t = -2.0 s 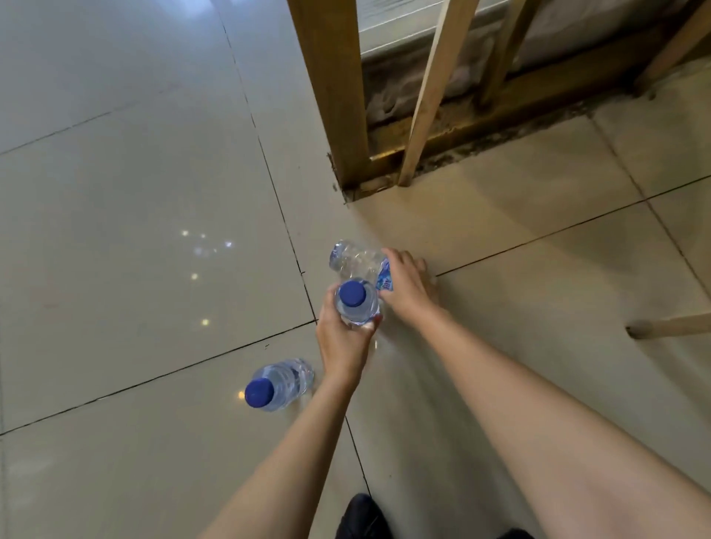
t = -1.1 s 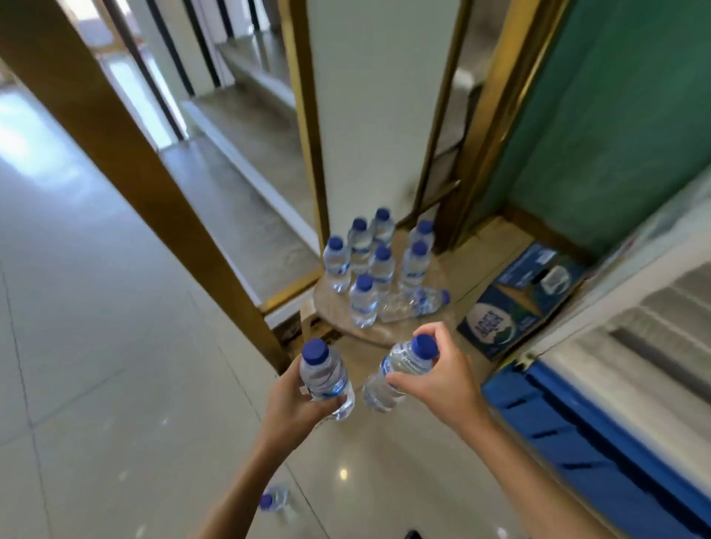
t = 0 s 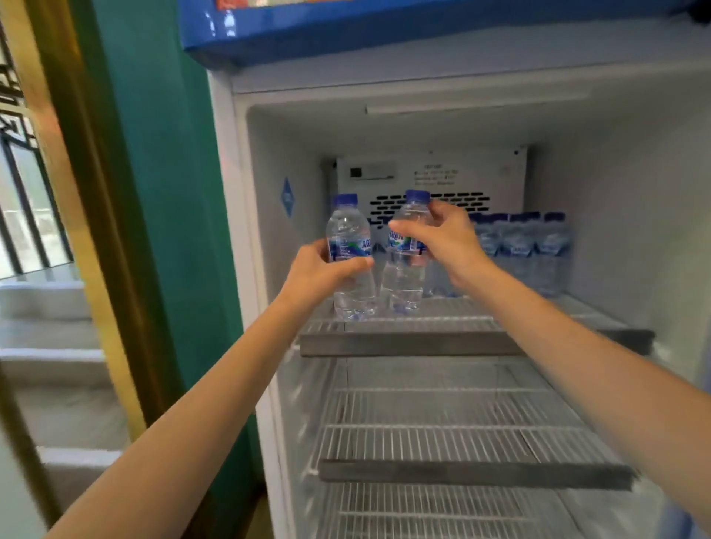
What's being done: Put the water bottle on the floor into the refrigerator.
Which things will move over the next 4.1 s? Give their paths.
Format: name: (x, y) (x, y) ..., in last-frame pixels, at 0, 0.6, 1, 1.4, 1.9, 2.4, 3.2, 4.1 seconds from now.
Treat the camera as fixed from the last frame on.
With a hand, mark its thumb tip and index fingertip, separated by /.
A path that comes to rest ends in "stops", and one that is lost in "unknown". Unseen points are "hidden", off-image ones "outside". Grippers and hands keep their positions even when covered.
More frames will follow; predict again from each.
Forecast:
small blue-capped water bottle: (351, 258) (363, 263) (374, 261) (396, 260) stops
small blue-capped water bottle: (408, 251) (400, 267) (416, 266) (434, 269) (428, 268) (417, 268) (362, 258) (364, 259)
left hand: (373, 261)/(356, 250) (376, 268)/(368, 250) (390, 266)/(380, 249) (407, 267)/(401, 248) (410, 287)/(389, 261) (385, 284)/(383, 264) (378, 282)/(362, 262) (383, 289)/(356, 274)
right hand: (387, 224)/(401, 211) (382, 254)/(414, 230) (403, 275)/(420, 252) (424, 279)/(435, 251) (419, 277)/(428, 253) (407, 279)/(415, 254) (392, 326)/(385, 307) (394, 328)/(384, 307)

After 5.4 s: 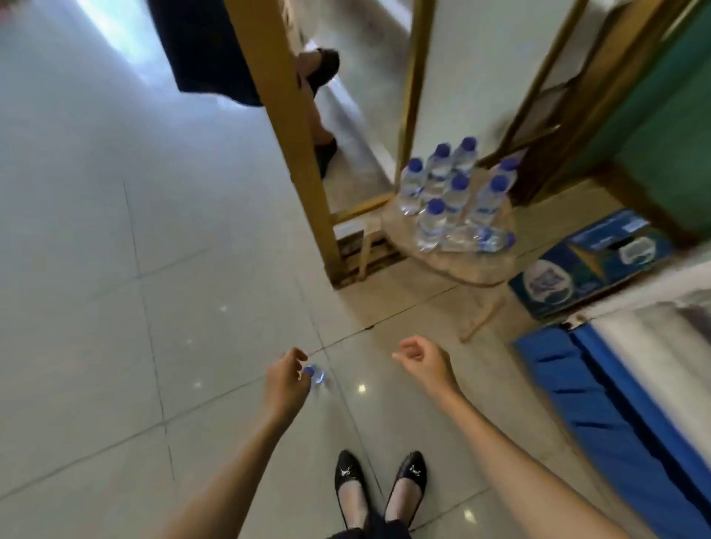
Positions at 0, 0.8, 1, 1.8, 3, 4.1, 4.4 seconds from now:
small blue-capped water bottle: (314, 374) (316, 368) (332, 349) (388, 224) outside hidden hidden
left hand: (303, 375)/(306, 362) (333, 366)/(318, 367) (349, 353)/(333, 348) (404, 237)/(394, 215) outside unknown
right hand: (392, 358)/(398, 350) (372, 368)/(377, 366) (385, 355)/(389, 353) (414, 233)/(447, 212) outside unknown

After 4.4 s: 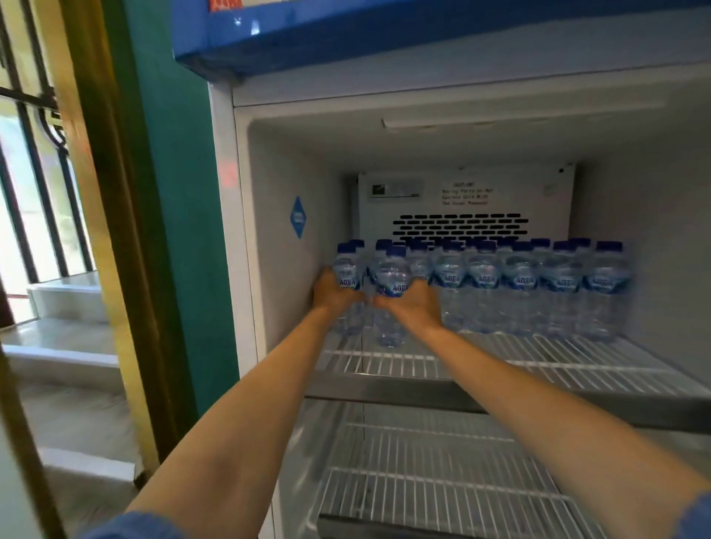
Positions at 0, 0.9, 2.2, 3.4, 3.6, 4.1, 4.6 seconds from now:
small blue-capped water bottle: (392, 296) (391, 296) (348, 294) (340, 292) stops
left hand: (366, 300)/(353, 282) (364, 320)/(365, 303) (357, 354)/(346, 341) outside outside outside outside
right hand: (362, 298)/(386, 294) (365, 304)/(395, 284) (327, 323)/(354, 296) (243, 468)/(246, 460) outside outside outside

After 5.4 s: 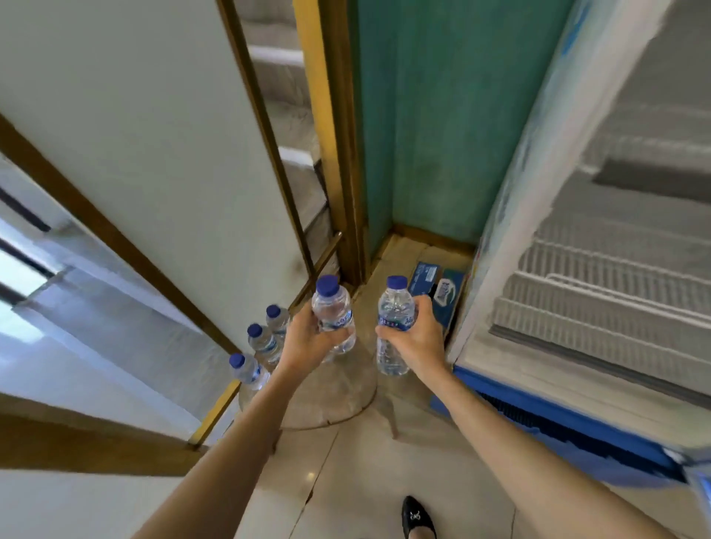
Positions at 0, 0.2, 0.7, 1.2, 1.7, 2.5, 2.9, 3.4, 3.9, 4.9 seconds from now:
small blue-capped water bottle: (334, 316) (386, 222) outside outside outside outside outside outside outside hidden
small blue-capped water bottle: (394, 326) (460, 251) hidden outside outside outside outside outside outside hidden
left hand: (354, 331)/(339, 306) (412, 252)/(397, 217) outside outside outside outside outside outside outside (428, 188)/(429, 174)
right hand: (375, 331)/(402, 311) (428, 255)/(467, 231) unknown

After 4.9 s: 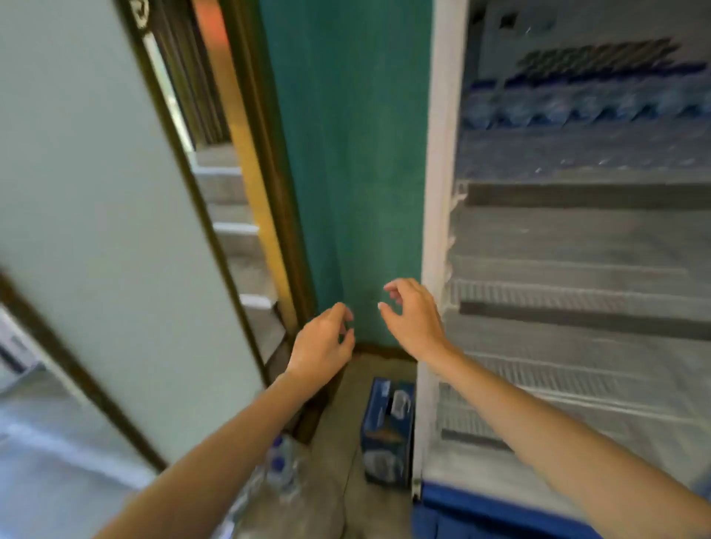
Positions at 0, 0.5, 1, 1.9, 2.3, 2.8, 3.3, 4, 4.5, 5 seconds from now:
small blue-capped water bottle: hidden (273, 469) (285, 472) (272, 423) (317, 319) (523, 152) (603, 104) (597, 124) (600, 117) (603, 118)
small blue-capped water bottle: hidden (269, 442) (284, 446) (302, 406) (364, 307) (650, 134) (700, 85) (650, 118) (646, 117) (644, 119)
left hand: (351, 330)/(351, 321) (226, 502)/(229, 491) (299, 477)/(280, 466) (293, 427)/(276, 412) (337, 342)/(322, 313) (551, 175)/(532, 154) (641, 110)/(604, 106) (610, 157)/(594, 156) (622, 155)/(583, 137) (616, 147)/(577, 124)
right hand: (380, 302)/(384, 292) (287, 462)/(292, 440) (295, 461)/(286, 433) (290, 425)/(297, 396) (343, 327)/(357, 296) (605, 149)/(634, 130) (669, 92)/(696, 76) (625, 138)/(650, 114) (623, 138)/(643, 119) (619, 138)/(643, 116)

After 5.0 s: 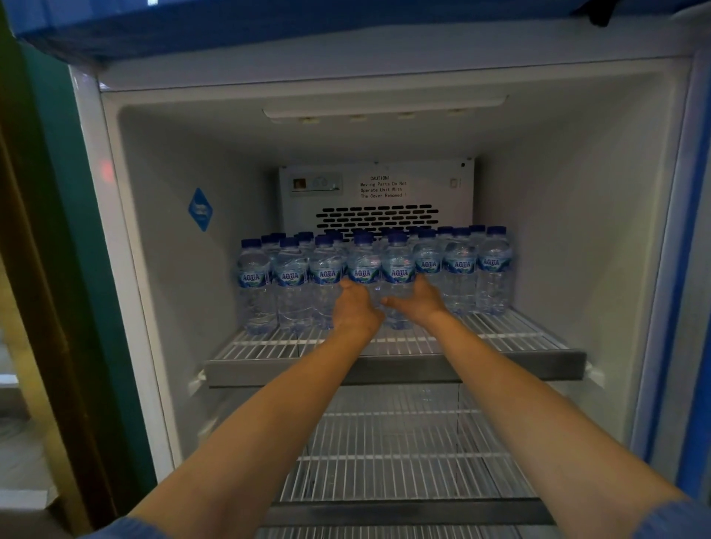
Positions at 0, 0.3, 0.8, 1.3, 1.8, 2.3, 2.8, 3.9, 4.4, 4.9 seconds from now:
small blue-capped water bottle: outside outside outside outside outside outside outside (214, 355) (402, 268) (437, 281)
small blue-capped water bottle: outside outside outside outside outside outside outside (278, 397) (474, 266) (482, 278)
left hand: (379, 308)/(345, 284) (379, 309)/(342, 283) (350, 287)/(343, 276) outside outside outside outside (230, 394)/(220, 359) (431, 283)/(391, 264) (472, 287)/(417, 273)
right hand: (379, 299)/(402, 275) (381, 299)/(404, 276) (376, 302)/(386, 289) outside outside outside outside (262, 410)/(306, 365) (443, 278)/(466, 259) (457, 290)/(472, 272)

